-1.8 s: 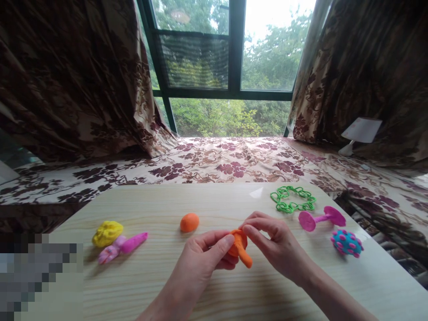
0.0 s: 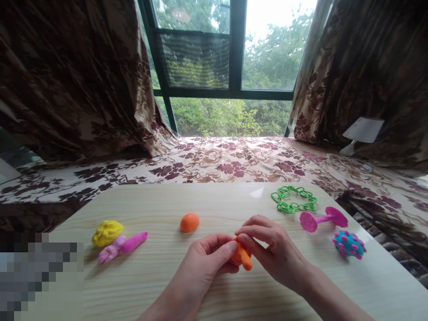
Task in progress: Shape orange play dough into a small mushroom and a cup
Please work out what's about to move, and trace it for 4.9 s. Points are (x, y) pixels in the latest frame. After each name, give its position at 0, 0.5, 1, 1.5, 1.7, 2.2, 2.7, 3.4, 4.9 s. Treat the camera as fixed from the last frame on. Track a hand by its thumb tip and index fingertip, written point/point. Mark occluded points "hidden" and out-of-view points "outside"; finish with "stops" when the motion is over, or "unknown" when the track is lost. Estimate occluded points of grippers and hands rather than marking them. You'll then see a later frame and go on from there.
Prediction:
left hand: (239, 239)/(244, 245) (240, 241)/(248, 236) (240, 243)/(247, 240) (240, 241)/(251, 239) (239, 240)/(248, 234) (239, 245)/(245, 240) (238, 243)/(243, 234) (239, 240)/(244, 238) (239, 240)/(247, 232)
right hand: (246, 237)/(237, 241) (248, 232)/(241, 239) (248, 233)/(241, 235) (246, 235)/(240, 244) (248, 230)/(241, 232) (247, 232)/(243, 238) (249, 229)/(242, 233) (244, 236)/(240, 242) (248, 230)/(241, 234)

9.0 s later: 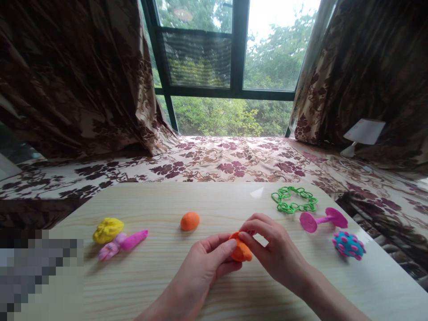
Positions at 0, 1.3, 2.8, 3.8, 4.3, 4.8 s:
left hand: (238, 240)/(247, 238) (238, 242)/(243, 232) (234, 240)/(242, 231) (237, 238)/(246, 233) (238, 238)/(246, 231) (234, 240)/(241, 234)

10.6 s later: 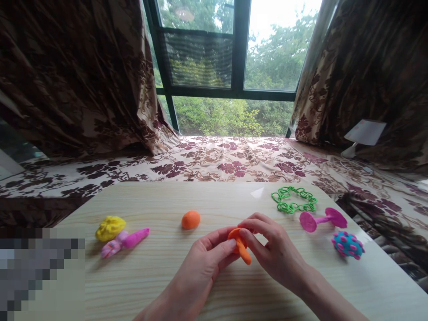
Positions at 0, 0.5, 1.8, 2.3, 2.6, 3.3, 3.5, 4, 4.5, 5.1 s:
orange play dough mushroom: (240, 244) (237, 244) (239, 242) (240, 246) (242, 250) (243, 254) (240, 247) (240, 250) (239, 245) (235, 240)
left hand: (238, 241)/(245, 229) (236, 238)/(243, 234) (236, 240)/(242, 233) (237, 241)/(246, 231) (238, 243)/(248, 234) (241, 244)/(253, 243) (238, 241)/(245, 234) (239, 240)/(248, 233) (236, 241)/(244, 231) (232, 236)/(239, 227)
right hand: (247, 231)/(240, 234) (247, 231)/(238, 229) (248, 226)/(242, 230) (246, 232)/(240, 237) (244, 236)/(241, 243) (245, 239)/(236, 242) (250, 230)/(239, 225) (246, 235)/(236, 234) (248, 231)/(238, 230) (250, 227)/(240, 219)

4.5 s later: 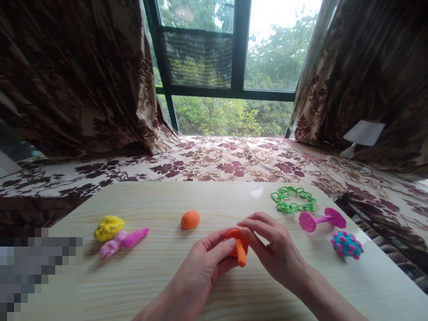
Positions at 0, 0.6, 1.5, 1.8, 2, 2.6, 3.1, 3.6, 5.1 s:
orange play dough mushroom: (239, 245) (235, 240) (241, 226) (241, 227) (239, 230) (243, 226) (238, 238) (237, 237) (236, 241)
left hand: (235, 241)/(244, 231) (232, 236)/(239, 227) (227, 233)/(235, 243) (229, 236)/(235, 249) (227, 234)/(237, 246) (227, 235)/(236, 241) (230, 243)/(241, 230) (231, 246)/(244, 236) (231, 243)/(239, 239)
right hand: (248, 232)/(237, 230) (250, 227)/(240, 220) (245, 228)/(235, 229) (247, 226)/(237, 231) (243, 232)/(233, 235) (245, 227)/(238, 231) (242, 239)/(238, 240) (242, 238)/(238, 243) (251, 228)/(243, 231)

